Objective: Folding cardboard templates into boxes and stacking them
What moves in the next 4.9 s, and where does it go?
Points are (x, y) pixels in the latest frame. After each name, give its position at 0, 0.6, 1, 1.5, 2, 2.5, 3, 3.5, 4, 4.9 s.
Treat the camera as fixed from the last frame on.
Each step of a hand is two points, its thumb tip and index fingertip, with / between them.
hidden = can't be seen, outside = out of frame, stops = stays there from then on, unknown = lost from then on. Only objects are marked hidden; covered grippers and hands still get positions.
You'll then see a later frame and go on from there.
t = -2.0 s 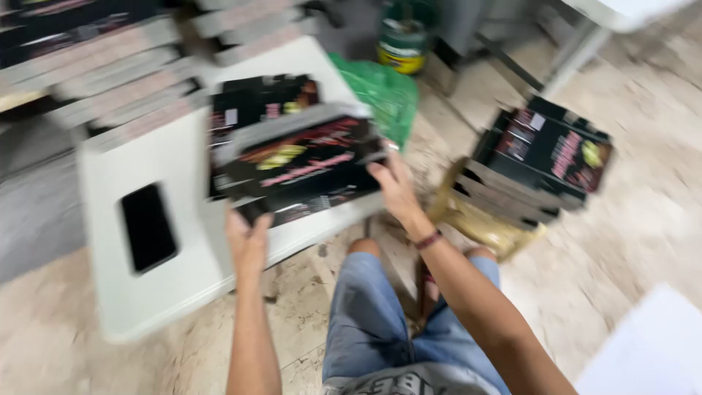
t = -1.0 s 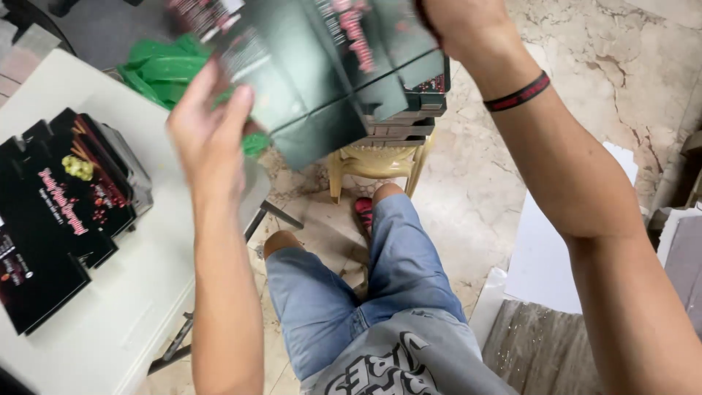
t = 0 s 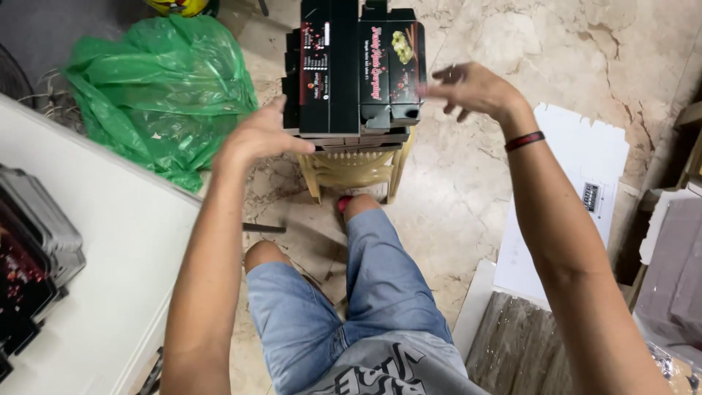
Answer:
left hand: (315, 146)/(283, 95) (322, 138)/(305, 124) (297, 158)/(282, 118) (337, 285)/(331, 266) (338, 289)/(339, 270) (344, 285)/(345, 269) (350, 284)/(348, 271) (343, 286)/(340, 271) stops
right hand: (420, 85)/(430, 84) (421, 116)/(425, 113) (427, 106)/(425, 108) (343, 124)/(339, 140) (347, 108)/(352, 126) (353, 115)/(362, 132) (347, 128)/(352, 127) (440, 125)/(430, 135) (407, 119)/(399, 132) (322, 154)/(327, 157)

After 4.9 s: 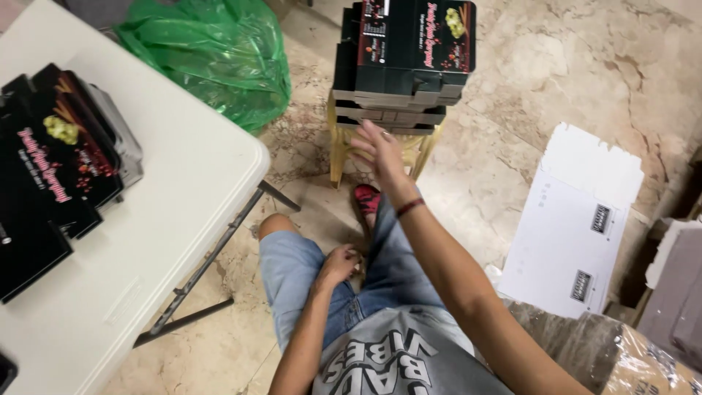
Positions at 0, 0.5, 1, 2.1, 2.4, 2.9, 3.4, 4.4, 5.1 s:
bundle of black printed cardboard box templates: (46, 176) (46, 176) (46, 176) (46, 176) (46, 176) (40, 162) (37, 154) (37, 150) outside
left hand: (362, 256)/(358, 245) (354, 258)/(355, 247) (355, 259)/(355, 247) (363, 257)/(362, 245) (340, 278)/(344, 253) (46, 267)/outside (15, 226)/outside (14, 230)/outside outside
right hand: (367, 117)/(367, 126) (338, 79)/(338, 97) (335, 82)/(331, 101) (384, 76)/(383, 97) (348, 113)/(335, 132) (88, 130)/(127, 105) (76, 125)/(119, 109) (68, 111)/(107, 96) outside

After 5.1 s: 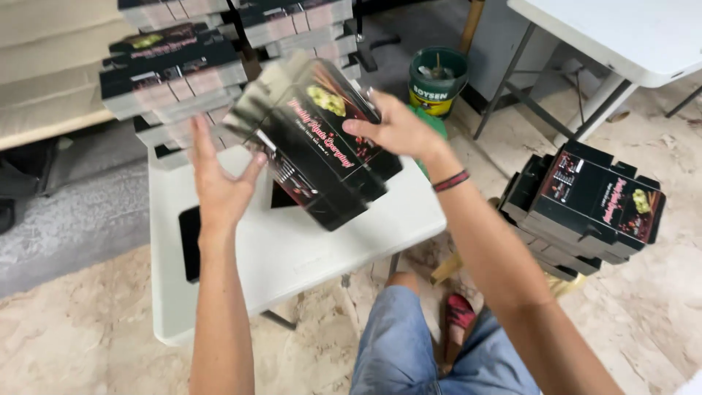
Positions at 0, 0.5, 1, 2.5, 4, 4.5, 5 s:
bundle of black printed cardboard box templates: (318, 140) (350, 182) (358, 183) (359, 185) (356, 192) (370, 201) (443, 299)
left hand: (265, 157)/(198, 116) (310, 209)/(275, 169) (324, 213)/(303, 186) (324, 212)/(297, 172) (331, 212)/(320, 191) (309, 230)/(284, 181) (426, 295)/(407, 306)
right hand: (345, 133)/(345, 110) (362, 172)/(358, 134) (373, 176)/(385, 120) (339, 185)/(367, 157) (361, 180)/(384, 150) (365, 202)/(382, 172) (474, 285)/(488, 288)

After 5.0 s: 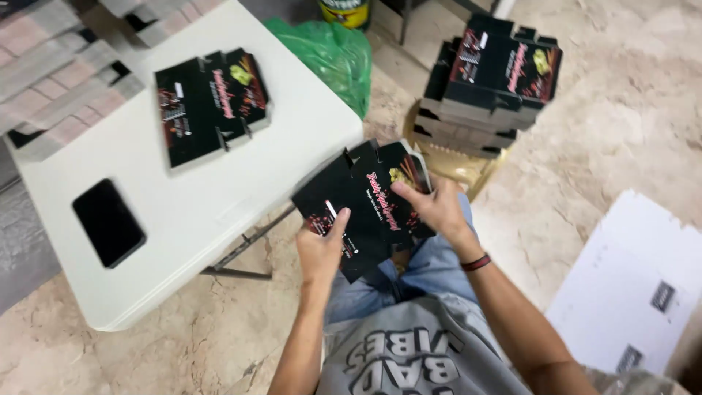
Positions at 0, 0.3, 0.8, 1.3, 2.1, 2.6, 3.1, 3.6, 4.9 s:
bundle of black printed cardboard box templates: (367, 206) (368, 241) (364, 256) (370, 263) (357, 254) (356, 258) (361, 266) (362, 264) (360, 260)
left hand: (347, 207)/(336, 223) (352, 238)/(337, 253) (337, 250)/(328, 242) (329, 211)/(328, 236) (319, 212)/(343, 203) (318, 214)/(321, 232) (304, 210)/(313, 238) (294, 215)/(306, 245) (293, 217)/(301, 247)
right hand: (389, 185)/(407, 184) (391, 219)/(412, 202) (366, 213)/(394, 211) (352, 244)/(377, 223) (344, 235)/(366, 213) (345, 241)/(366, 218) (384, 229)/(372, 209) (405, 270)/(392, 258) (398, 241)/(384, 223)

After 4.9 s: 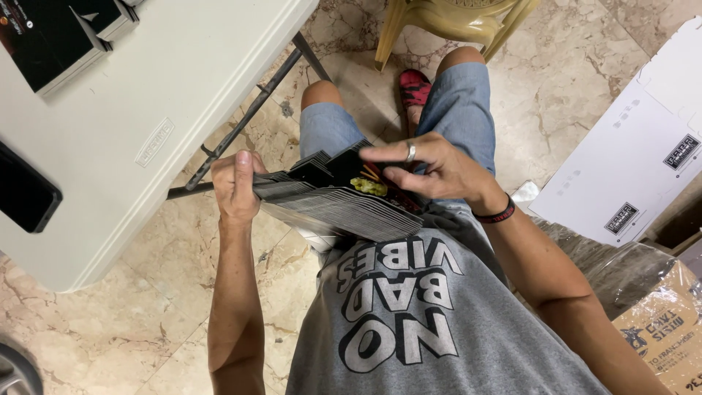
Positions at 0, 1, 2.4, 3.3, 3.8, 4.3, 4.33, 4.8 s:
right hand: (385, 177)/(364, 155) (387, 203)/(367, 172) (377, 184)/(358, 154) (377, 209)/(355, 173) (378, 209)/(357, 176) (375, 185)/(352, 171) (376, 195)/(352, 170) (369, 209)/(352, 169)

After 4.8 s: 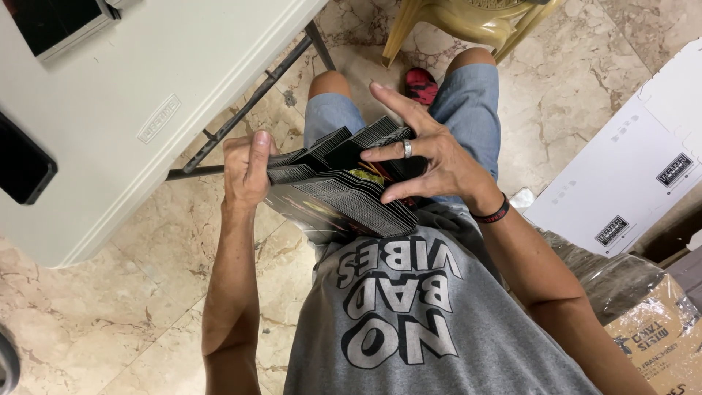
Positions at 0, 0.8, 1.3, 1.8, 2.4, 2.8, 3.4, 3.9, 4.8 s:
right hand: (378, 200)/(364, 158) (376, 202)/(359, 152) (377, 179)/(360, 155) (370, 204)/(354, 156) (370, 186)/(345, 162) (362, 203)/(346, 160) (363, 190)/(348, 161) (362, 197)/(344, 161) (360, 183)/(342, 159)

